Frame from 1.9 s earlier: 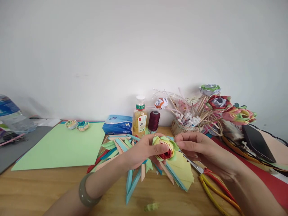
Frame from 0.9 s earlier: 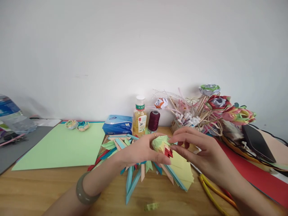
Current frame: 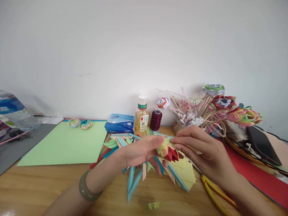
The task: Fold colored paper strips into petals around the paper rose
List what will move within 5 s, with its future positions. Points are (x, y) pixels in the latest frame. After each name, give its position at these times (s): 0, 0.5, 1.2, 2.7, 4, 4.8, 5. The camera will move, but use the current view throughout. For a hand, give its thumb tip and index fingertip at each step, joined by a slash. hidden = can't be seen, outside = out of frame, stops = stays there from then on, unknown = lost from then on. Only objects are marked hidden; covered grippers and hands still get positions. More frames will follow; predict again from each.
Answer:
green, yellow and red paper rose: (167, 151) (171, 159) (165, 137) (165, 133) (167, 141) (171, 145) (171, 145)
left hand: (167, 137)/(170, 151) (170, 150)/(181, 152) (170, 141)/(172, 125) (158, 126)/(166, 118) (161, 135)/(170, 128) (166, 134)/(177, 138) (167, 136)/(175, 132)
right hand: (178, 143)/(171, 145) (176, 144)/(176, 154) (174, 141)/(172, 145) (178, 135)/(176, 132) (175, 135)/(171, 136) (176, 135)/(172, 138) (176, 136)/(172, 141)

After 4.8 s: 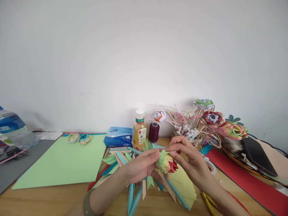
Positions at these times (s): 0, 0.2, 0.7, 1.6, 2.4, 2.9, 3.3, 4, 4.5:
green, yellow and red paper rose: (166, 162) (166, 161) (159, 149) (160, 150) (161, 151) (161, 150) (162, 151) stops
left hand: (161, 151)/(172, 153) (162, 154)/(170, 147) (158, 146)/(161, 138) (161, 154)/(163, 139) (161, 154)/(163, 139) (160, 153)/(162, 139) (161, 154)/(162, 139) (159, 153)/(161, 139) (161, 155)/(162, 140)
right hand: (170, 151)/(167, 155) (170, 152)/(168, 157) (168, 147)/(169, 154) (167, 156)/(166, 157) (171, 157)/(169, 159) (168, 154)/(166, 159) (171, 156)/(166, 160) (168, 157)/(164, 159) (165, 159)/(160, 161)

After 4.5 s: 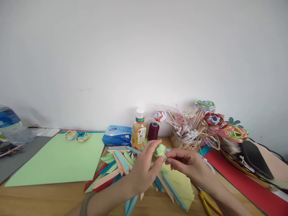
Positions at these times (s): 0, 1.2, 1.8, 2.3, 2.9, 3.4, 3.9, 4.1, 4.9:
right hand: (165, 160)/(160, 161) (167, 161)/(162, 165) (166, 159)/(161, 163) (166, 159)/(163, 165) (166, 158)/(164, 163) (167, 153)/(167, 161) (163, 158)/(170, 162) (165, 156)/(166, 158) (162, 159)/(167, 159)

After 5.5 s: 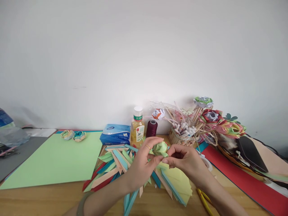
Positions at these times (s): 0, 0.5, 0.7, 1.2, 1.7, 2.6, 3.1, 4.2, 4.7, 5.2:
green, yellow and red paper rose: (160, 149) (159, 149) (161, 153) (160, 166) (161, 170) (159, 169) (162, 153) (162, 150) stops
left hand: (162, 154)/(164, 140) (163, 154)/(164, 137) (158, 144)/(163, 142) (159, 143)/(164, 163) (158, 144)/(170, 167) (155, 143)/(170, 164) (166, 160)/(163, 141) (167, 169)/(168, 139) (160, 153)/(163, 140) (161, 154)/(163, 140)
right hand: (159, 161)/(169, 162) (162, 153)/(165, 162) (171, 145)/(169, 153) (164, 154)/(157, 156) (165, 151)/(168, 154) (164, 157)/(166, 163) (171, 144)/(171, 146) (167, 153)/(167, 159) (167, 155)/(164, 159) (167, 156)/(165, 160)

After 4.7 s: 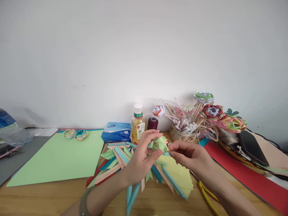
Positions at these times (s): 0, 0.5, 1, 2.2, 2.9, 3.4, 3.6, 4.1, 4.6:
green, yellow and red paper rose: (161, 145) (161, 146) (161, 146) (159, 151) (159, 151) (160, 152) (160, 150) (162, 142) (160, 141)
left hand: (161, 149)/(163, 136) (162, 149)/(164, 137) (161, 149)/(163, 136) (160, 148)/(163, 150) (157, 157)/(159, 162) (158, 158)/(160, 166) (157, 149)/(161, 141) (165, 149)/(161, 134) (164, 149)/(159, 128)
right hand: (168, 151)/(165, 155) (168, 151)/(165, 156) (171, 152)/(164, 153) (170, 155)/(166, 162) (165, 158)/(159, 164) (163, 161)/(163, 168) (165, 157)/(166, 166) (167, 153)/(165, 158) (167, 152)/(166, 157)

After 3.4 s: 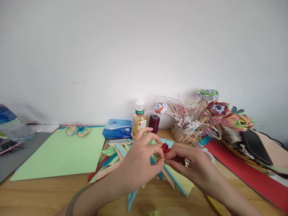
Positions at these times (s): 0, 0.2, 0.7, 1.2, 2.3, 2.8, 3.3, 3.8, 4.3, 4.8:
green, yellow and red paper rose: (162, 150) (163, 147) (164, 139) (162, 139) (164, 144) (164, 144) (163, 144) (163, 144) (165, 144) (161, 137)
left hand: (160, 155)/(163, 164) (160, 147)/(164, 139) (168, 147)/(164, 131) (167, 146)/(162, 126) (169, 151)/(165, 130) (168, 150)/(164, 129) (168, 148)/(164, 130) (164, 143)/(166, 134) (166, 146)/(166, 132) (165, 144)/(159, 124)
right hand: (165, 158)/(165, 166) (167, 155)/(169, 164) (170, 150)/(167, 156) (170, 150)/(168, 155) (166, 149)/(170, 159) (167, 150)/(169, 159) (166, 149)/(168, 158) (171, 148)/(170, 150) (173, 151)/(171, 156) (181, 151)/(179, 154)

